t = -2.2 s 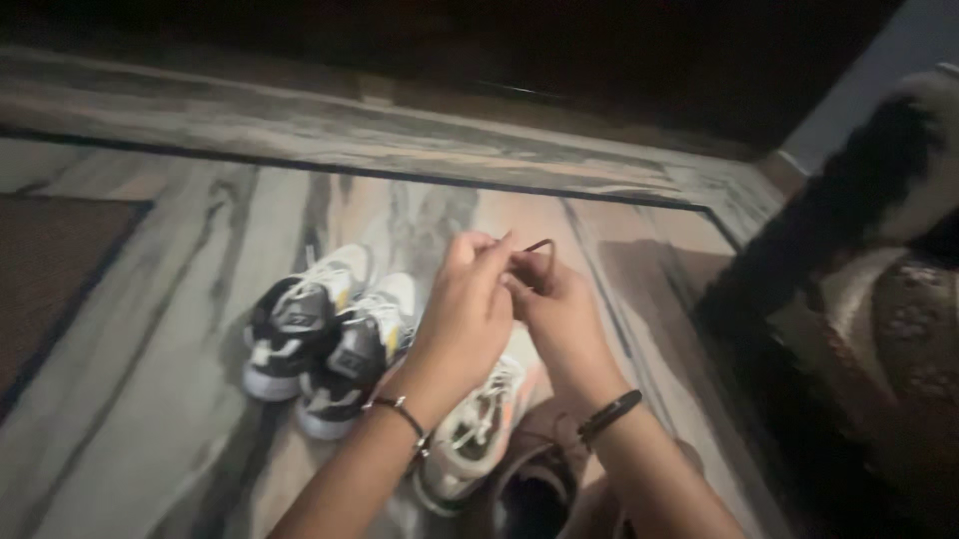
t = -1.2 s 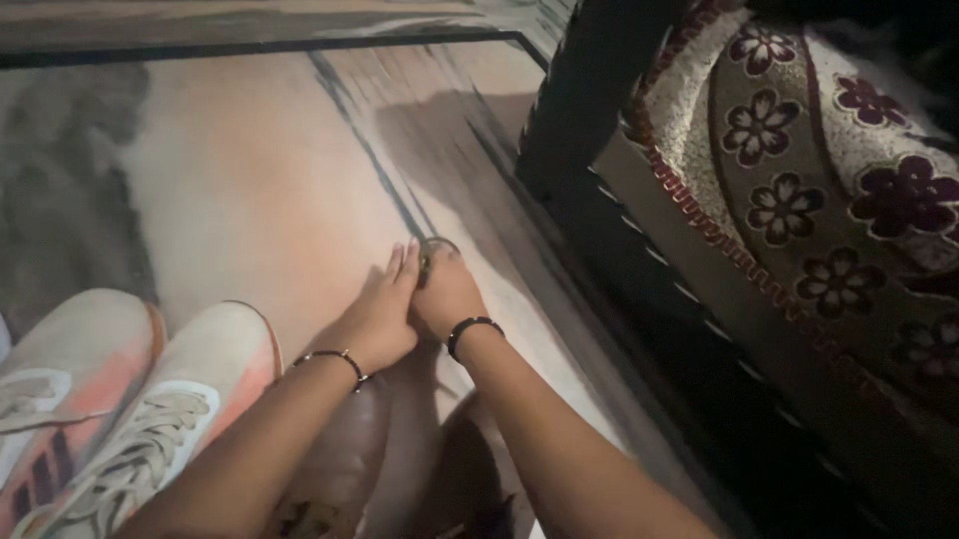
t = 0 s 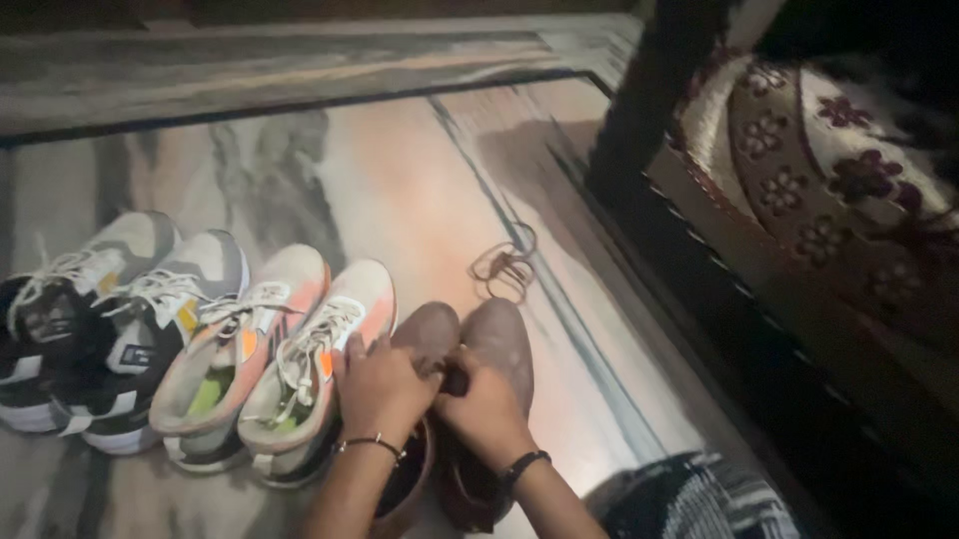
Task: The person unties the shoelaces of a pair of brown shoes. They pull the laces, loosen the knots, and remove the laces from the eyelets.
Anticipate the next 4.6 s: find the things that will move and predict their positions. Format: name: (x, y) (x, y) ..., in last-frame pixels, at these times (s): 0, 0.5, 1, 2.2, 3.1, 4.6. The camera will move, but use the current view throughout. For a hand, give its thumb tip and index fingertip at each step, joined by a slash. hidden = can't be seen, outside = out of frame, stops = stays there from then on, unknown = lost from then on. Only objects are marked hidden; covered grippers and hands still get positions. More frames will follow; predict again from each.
brown leather boot: (408, 412) (408, 412) (407, 419) (398, 429) (408, 426) (402, 437)
brown shoelace: (432, 367) (398, 375) (402, 386) (391, 354) (416, 364) (395, 358)
left hand: (438, 375)/(420, 357) (379, 396)/(380, 367) (379, 386)/(382, 376) (406, 366)/(412, 349) (419, 387)/(414, 369) (391, 377)/(378, 338)
right hand: (434, 393)/(446, 355) (416, 376)/(422, 341) (450, 378)/(434, 362) (416, 332)/(407, 328) (480, 319)/(466, 314) (434, 387)/(429, 379)

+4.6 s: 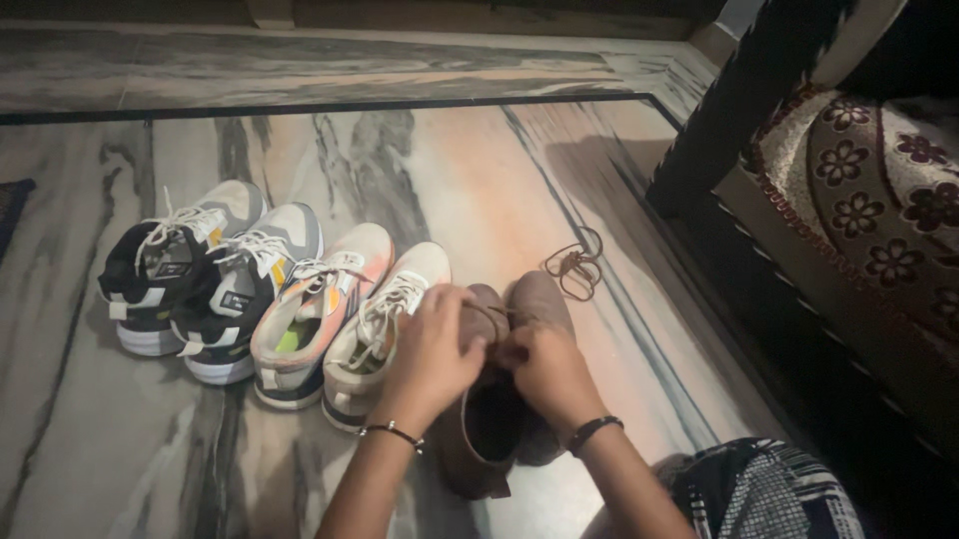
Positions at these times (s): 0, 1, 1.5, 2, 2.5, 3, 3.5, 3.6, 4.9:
brown leather boot: (487, 389) (487, 388) (487, 388) (487, 388) (488, 390) (491, 397) (487, 400) (488, 400) (488, 411)
brown shoelace: (491, 317) (512, 341) (514, 346) (504, 351) (498, 356) (503, 366) (498, 360) stops
left hand: (479, 337)/(472, 301) (477, 307)/(475, 307) (468, 265)/(467, 287) (487, 365)/(480, 352) (475, 361)/(479, 356) (479, 374)/(483, 367) (495, 375)/(510, 354) (489, 376)/(509, 354) (495, 337)/(504, 333)
right hand: (508, 354)/(503, 347) (598, 308)/(591, 309) (630, 278)/(608, 302) (586, 332)/(568, 345) (525, 380)/(526, 367) (528, 391)/(531, 374) (522, 377)/(520, 345) (517, 375)/(519, 345) (520, 360)/(506, 354)

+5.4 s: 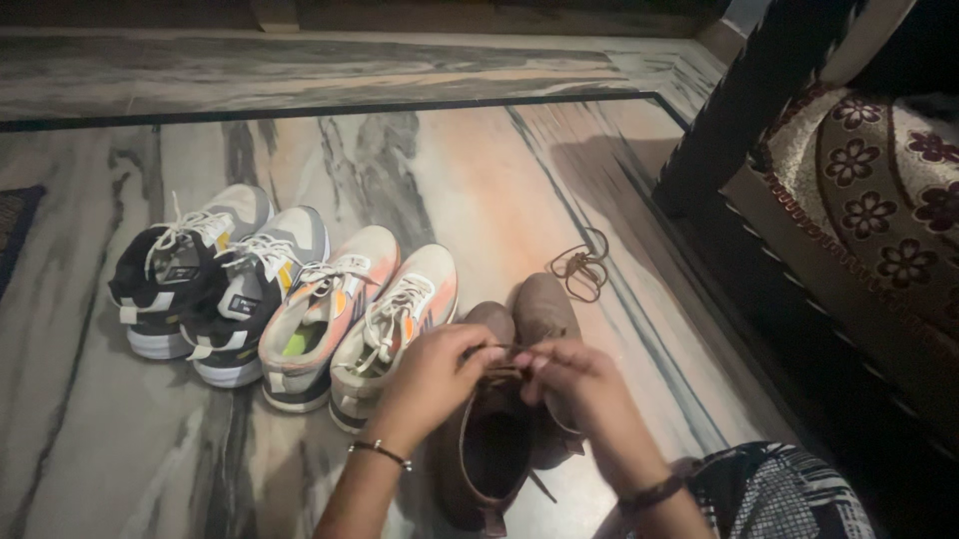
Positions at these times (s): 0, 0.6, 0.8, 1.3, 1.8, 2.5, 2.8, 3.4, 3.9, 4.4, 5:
brown shoelace: (505, 368) (518, 376) (521, 368) (532, 366) (518, 387) (509, 369) (503, 367) (506, 351) (502, 333) (482, 333) (494, 365)
left hand: (501, 350)/(494, 347) (527, 351)/(535, 329) (517, 355)/(512, 336) (500, 369)/(524, 357) (490, 370)/(485, 367) (491, 360)/(485, 353) (497, 349)/(491, 345) (498, 339)/(508, 339) (501, 358)/(504, 335) (497, 315)/(508, 316) (466, 361)/(477, 347)
right hand: (541, 366)/(525, 360) (516, 359)/(496, 347) (536, 344)/(513, 339) (595, 324)/(574, 359) (547, 367)/(558, 393) (534, 372)/(518, 357) (519, 371)/(517, 362) (529, 345)/(516, 328) (526, 331)/(518, 324) (521, 352)/(512, 336) (521, 365)/(504, 350)

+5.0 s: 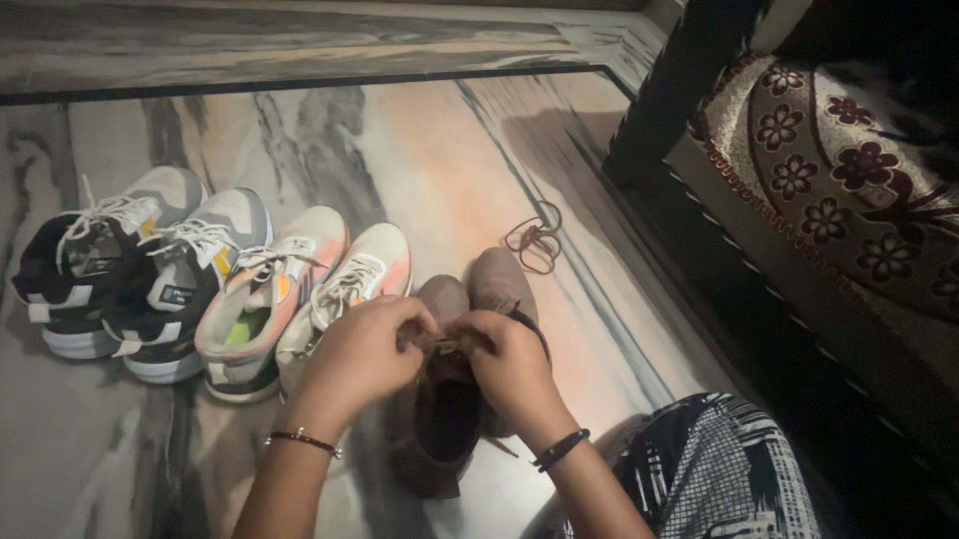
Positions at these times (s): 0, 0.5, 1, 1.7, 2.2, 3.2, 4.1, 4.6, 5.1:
brown shoelace: (444, 343) (454, 338) (444, 342) (441, 351) (446, 344) (452, 334) (469, 321) (462, 325) (483, 299)
left hand: (415, 340)/(426, 326) (443, 344)/(439, 329) (429, 346)/(429, 343) (427, 357)/(430, 347) (421, 349)/(428, 340) (421, 341)/(423, 335) (414, 338)/(421, 330) (408, 335)/(419, 318) (411, 328)/(420, 327)
right hand: (471, 342)/(454, 328) (504, 334)/(482, 320) (466, 339)/(452, 335) (453, 351)/(460, 345) (472, 335)/(477, 327) (479, 315)/(485, 318) (515, 273)/(503, 305) (504, 286)/(488, 260) (528, 273)/(537, 215)

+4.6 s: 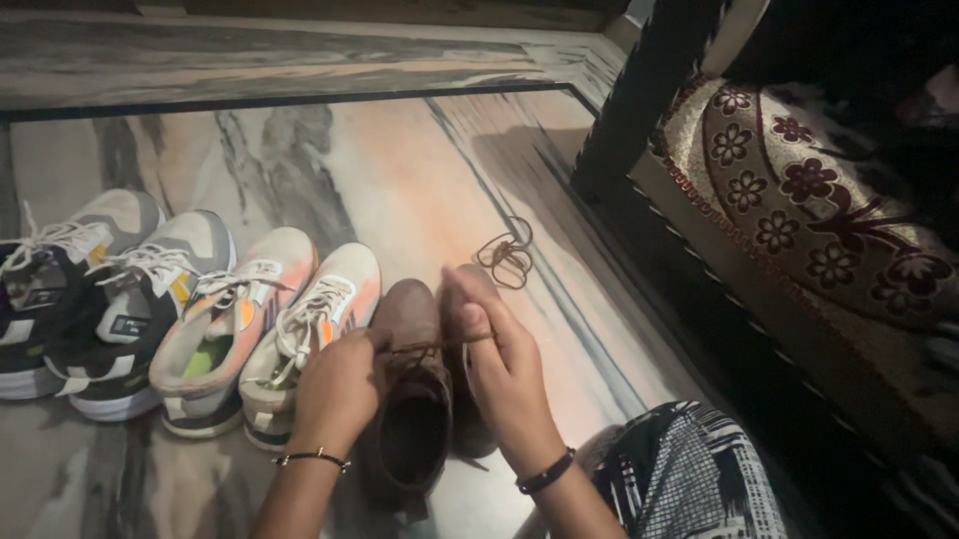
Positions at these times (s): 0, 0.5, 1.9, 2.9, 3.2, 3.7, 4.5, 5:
brown leather boot: (408, 392) (404, 401) (398, 418) (403, 414) (390, 418) (406, 405) stops
brown shoelace: (427, 347) (444, 322) (419, 377) (441, 402) (429, 397) (409, 359) (409, 347) (394, 371)
left hand: (376, 359)/(387, 342) (378, 352)/(387, 350) (411, 346)/(412, 362) (409, 368)/(405, 366) (417, 359)/(407, 374) (367, 358)/(388, 338) (369, 318)/(383, 329) (379, 328)/(365, 346)
right hand: (466, 307)/(452, 282) (488, 294)/(493, 238) (432, 418)/(421, 389) (478, 387)/(469, 389) (470, 377)/(451, 371) (458, 372)/(431, 365) (453, 364)/(427, 352) (425, 367)/(418, 365)

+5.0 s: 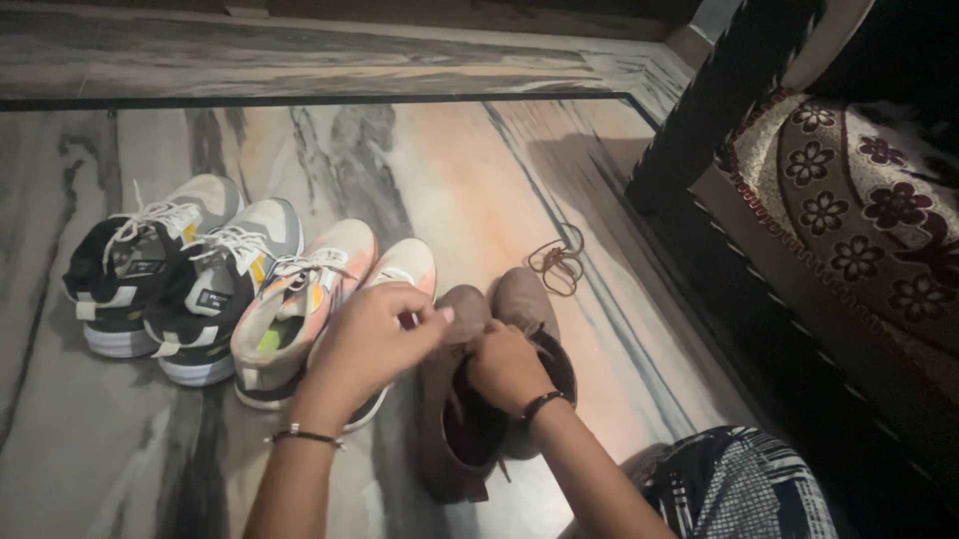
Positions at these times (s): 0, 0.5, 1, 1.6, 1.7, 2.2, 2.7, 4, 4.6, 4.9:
brown leather boot: (457, 397) (467, 419) (472, 401) (471, 393) (467, 390) (460, 379) (461, 383) (470, 387) (455, 399) (450, 401)
brown shoelace: (454, 359) (470, 362) (469, 363) (463, 348) (466, 323) (479, 314) (495, 310) (491, 277) (476, 362) (447, 398)
left hand: (443, 316)/(427, 332) (460, 372)/(460, 348) (443, 367)/(449, 346) (425, 345)/(426, 327) (418, 341)/(416, 323) (407, 339)/(408, 319) (404, 329)/(408, 319) (449, 256)/(444, 259) (465, 390)/(452, 396) (448, 356)/(440, 337)
right hand: (476, 359)/(468, 357) (471, 369)/(470, 369) (462, 362)/(469, 359) (466, 340)/(477, 340) (487, 304)/(489, 310) (523, 280)/(509, 279) (547, 272)/(524, 275) (531, 305)/(515, 303) (506, 332)/(483, 328) (470, 342)/(459, 339)

